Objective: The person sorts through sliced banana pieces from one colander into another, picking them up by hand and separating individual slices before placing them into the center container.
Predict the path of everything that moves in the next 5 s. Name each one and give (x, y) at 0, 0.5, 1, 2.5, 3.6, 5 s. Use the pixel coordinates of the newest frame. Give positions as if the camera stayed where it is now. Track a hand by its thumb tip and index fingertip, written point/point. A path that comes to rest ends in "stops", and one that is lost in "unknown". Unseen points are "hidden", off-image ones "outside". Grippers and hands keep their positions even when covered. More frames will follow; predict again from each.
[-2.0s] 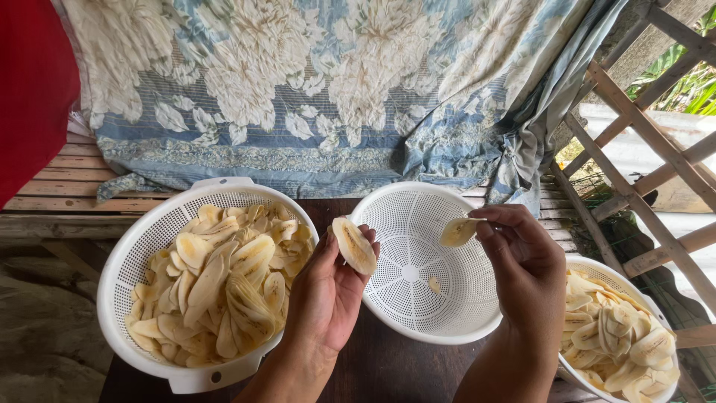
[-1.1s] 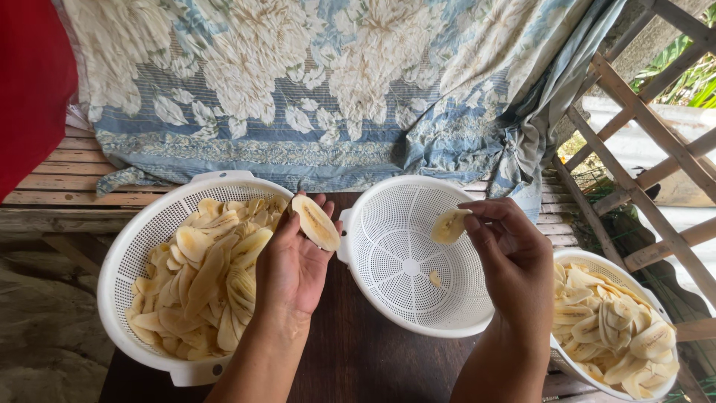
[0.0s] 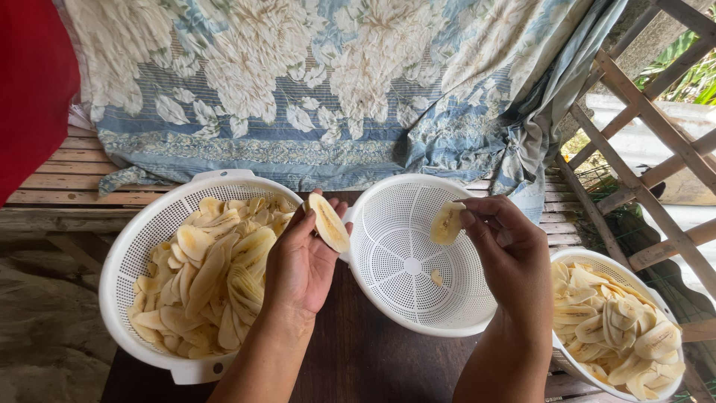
small stack of banana slices: (329, 223) (333, 220) (349, 234) (369, 231) (371, 235) (381, 234)
single thin banana slice: (447, 223) (447, 223) (445, 228) (387, 282) stops
left hand: (311, 212)/(323, 193) (313, 207)/(327, 190) (325, 224)/(342, 203) (358, 231)/(368, 203) (364, 231)/(370, 204) (375, 238)/(389, 219)
right hand: (464, 218)/(461, 208) (466, 218)/(463, 205) (462, 225)/(461, 215) (408, 229)/(405, 214) (428, 226)/(425, 210) (393, 227)/(389, 219)

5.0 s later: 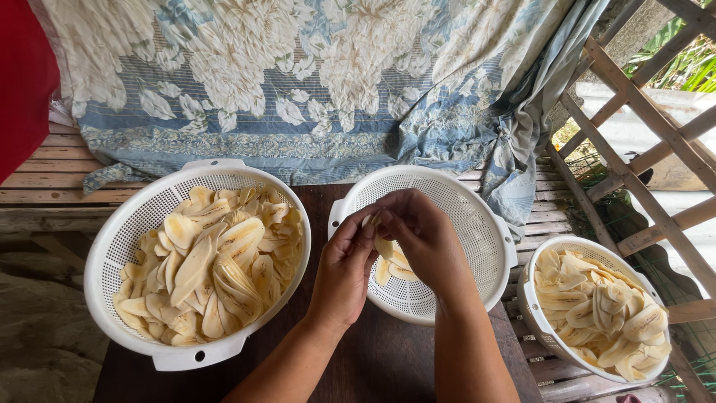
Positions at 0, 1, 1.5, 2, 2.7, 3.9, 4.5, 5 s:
small stack of banana slices: (374, 224) (362, 220) (368, 228) (330, 223) (350, 215) hidden hidden hidden
loose handful of banana slices: (242, 238) (242, 238) (242, 238) (242, 238) (242, 238) (237, 239) (233, 246) (297, 200)
left hand: (368, 228)/(381, 209) (351, 226)/(354, 201) (377, 234)/(377, 205) (336, 215)/(338, 200) (361, 223)/(371, 216) (239, 250)/(235, 221) (226, 259)/(235, 237) (287, 186)/(294, 176)
right hand: (385, 216)/(381, 208) (420, 209)/(419, 199) (382, 227)/(381, 208) (441, 210)/(439, 190) (459, 188)/(459, 177) (421, 209)/(415, 194) (422, 213)/(419, 196) (375, 245)/(370, 222)

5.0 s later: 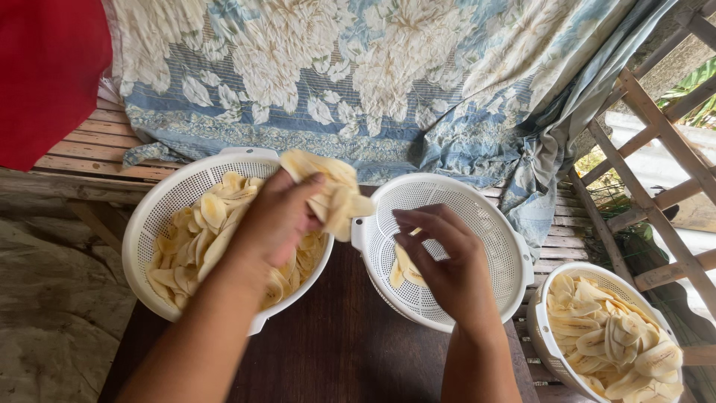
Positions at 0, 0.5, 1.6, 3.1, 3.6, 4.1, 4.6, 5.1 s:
loose handful of banana slices: (327, 190) (358, 196) (363, 199) (389, 218) (402, 231) (398, 231) (395, 232) (408, 265)
left hand: (319, 177)/(325, 169) (372, 205)/(364, 183) (365, 203)/(366, 181) (385, 228)/(379, 186) (402, 247)/(409, 200) (377, 209)/(401, 203) (385, 231)/(399, 196) (397, 252)/(417, 235)
right hand: (396, 239)/(394, 217) (392, 226)/(393, 197) (437, 216)/(438, 198) (454, 208)/(457, 192) (409, 220)/(406, 198) (417, 231)/(412, 201) (469, 205)/(463, 190) (425, 228)/(424, 219)

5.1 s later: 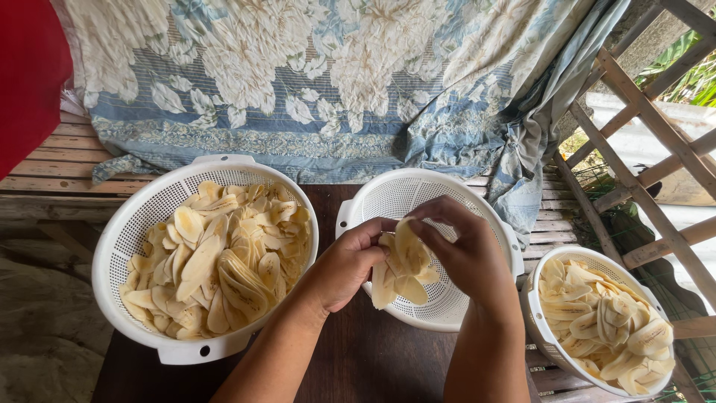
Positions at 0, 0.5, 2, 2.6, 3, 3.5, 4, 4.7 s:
loose handful of banana slices: (398, 266) (402, 280) (377, 253) (381, 213) (381, 219) (365, 217) (388, 224) (384, 234)
left hand: (386, 252)/(406, 233) (419, 263)/(420, 250) (368, 221)/(379, 209) (375, 234)/(349, 174) (384, 223)/(362, 174) (361, 212)/(344, 172) (358, 211)/(348, 182) (372, 217)/(368, 199)
right hand: (413, 226)/(412, 217) (441, 201)/(440, 195) (423, 219)/(415, 198) (372, 224)/(380, 194) (411, 214)/(405, 189) (402, 228)/(397, 203) (422, 221)/(413, 202) (403, 233)/(395, 211)

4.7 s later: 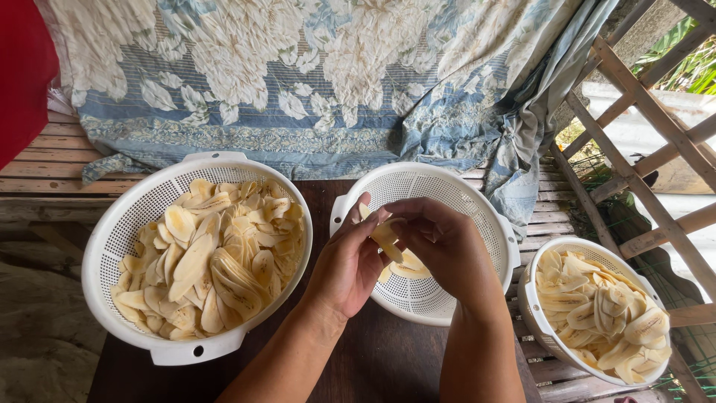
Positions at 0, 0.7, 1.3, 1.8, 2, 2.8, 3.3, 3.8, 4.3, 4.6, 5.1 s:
loose handful of banana slices: (381, 233) (375, 222) (372, 225) (350, 228) (357, 229) (364, 228) (341, 223) hidden hidden hidden hidden
thick fanned stack of banana slices: (235, 281) (235, 281) (235, 281) (235, 281) (235, 281) (235, 281) (235, 281) (235, 281) (235, 281) (239, 287) (245, 296)
left hand: (369, 216)/(366, 197) (388, 231)/(365, 183) (384, 230)/(365, 184) (307, 193)/(347, 177) (309, 195)/(347, 173) (343, 208)/(361, 170) (325, 200)/(338, 158) (371, 221)/(380, 176) (375, 221)/(384, 175) (279, 252)/(298, 231) (223, 295)/(259, 267)
right hand: (400, 231)/(392, 209) (436, 204)/(430, 188) (422, 208)/(423, 181) (452, 196)/(446, 176) (382, 233)/(383, 210) (414, 206)/(412, 191) (429, 209)/(439, 192) (381, 252)/(382, 225) (374, 259)/(381, 235) (437, 217)/(445, 204) (454, 206)/(461, 185)

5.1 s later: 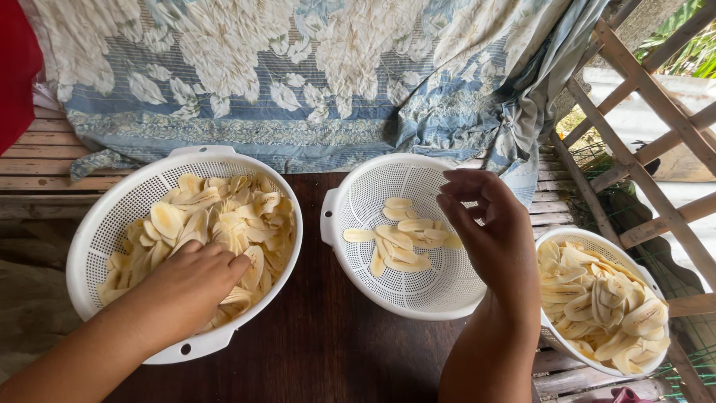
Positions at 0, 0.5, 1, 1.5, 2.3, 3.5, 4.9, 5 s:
thick fanned stack of banana slices: (233, 293) (258, 184) (346, 197) (347, 201) (347, 202) stops
left hand: (209, 293)/(246, 264) (251, 175)/(269, 162) (336, 215)/(354, 186) (337, 222)/(348, 187) (341, 213)/(354, 181) (355, 237)/(356, 189) (341, 230)/(357, 192) (339, 228)/(353, 185)
right hand: (442, 200)/(449, 178) (396, 218)/(389, 198) (362, 244)/(356, 210) (442, 188)/(441, 167) (374, 224)/(367, 208) (388, 213)/(380, 200) (397, 209)/(393, 198) (440, 189)/(440, 180)

